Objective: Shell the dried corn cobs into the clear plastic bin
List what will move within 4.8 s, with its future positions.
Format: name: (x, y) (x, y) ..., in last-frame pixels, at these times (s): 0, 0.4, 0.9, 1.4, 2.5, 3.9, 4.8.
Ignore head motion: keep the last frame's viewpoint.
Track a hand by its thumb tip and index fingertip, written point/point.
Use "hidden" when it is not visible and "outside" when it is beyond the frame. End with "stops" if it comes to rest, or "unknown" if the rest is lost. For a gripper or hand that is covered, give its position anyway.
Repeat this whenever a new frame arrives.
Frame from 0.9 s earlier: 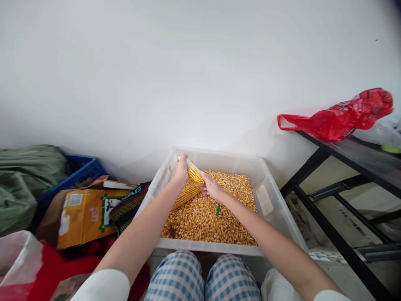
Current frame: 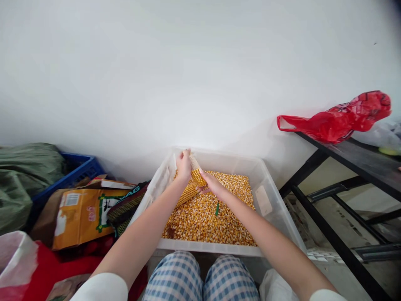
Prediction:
left hand: (189, 150)/(190, 154) (201, 151)/(200, 156) (196, 152)/(197, 156) (195, 154)/(196, 156) (186, 151)/(187, 153) (182, 152)/(184, 155) (194, 150)/(195, 154)
right hand: (203, 170)/(196, 178) (205, 170)/(196, 175) (204, 170)/(195, 180) (208, 167)/(195, 178) (202, 173)/(196, 176) (201, 172)/(197, 176) (212, 166)/(200, 174)

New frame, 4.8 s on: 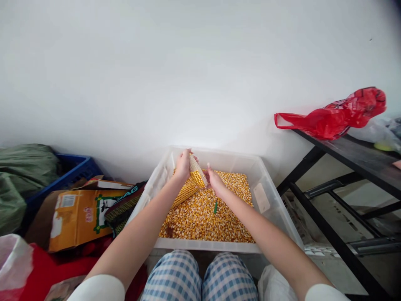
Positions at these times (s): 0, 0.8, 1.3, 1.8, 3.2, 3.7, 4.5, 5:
left hand: (191, 149)/(192, 153) (199, 149)/(198, 153) (193, 151)/(193, 155) (188, 152)/(190, 154) (178, 151)/(180, 154) (176, 153)/(178, 155) (175, 153)/(178, 154) (188, 154)/(189, 155)
right hand: (209, 164)/(198, 173) (206, 166)/(196, 173) (204, 168)/(194, 178) (204, 167)/(196, 176) (202, 167)/(194, 170) (203, 167)/(199, 173) (207, 164)/(199, 169) (201, 171)/(197, 176)

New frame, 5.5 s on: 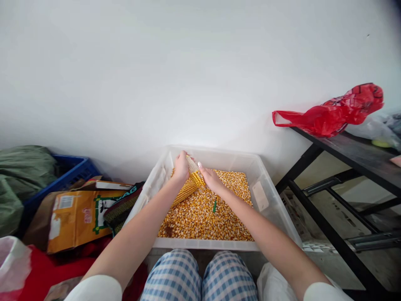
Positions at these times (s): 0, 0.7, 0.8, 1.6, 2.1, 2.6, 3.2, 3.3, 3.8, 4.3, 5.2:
partly shelled corn cob: (194, 172) (190, 170) (192, 170) (188, 166) (189, 168) (189, 168) (191, 170) (191, 170) (193, 172) (195, 173) (196, 174)
left hand: (187, 153)/(189, 155) (182, 153)/(184, 155) (183, 153)/(185, 155) (176, 151)/(179, 153) (178, 150)/(179, 153) (178, 151)/(180, 153) (183, 152)/(185, 154) (183, 152)/(185, 154) (187, 153)/(189, 156) unknown

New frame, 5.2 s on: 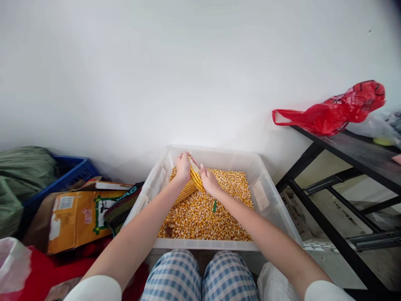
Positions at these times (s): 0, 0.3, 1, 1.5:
left hand: (189, 153)/(190, 155) (184, 153)/(185, 154) (181, 152)/(182, 154) (184, 156)/(184, 156)
right hand: (202, 166)/(194, 169) (196, 170)/(192, 171) (201, 166)/(193, 175) (196, 171)/(194, 177)

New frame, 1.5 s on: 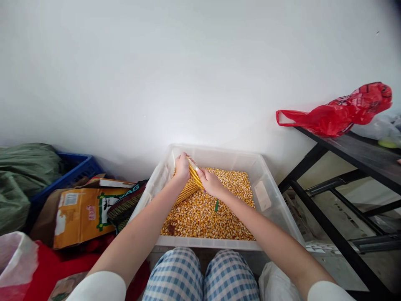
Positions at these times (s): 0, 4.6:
partly shelled corn cob: (194, 173) (187, 168)
right hand: (200, 170)/(197, 176) (191, 181)/(190, 174)

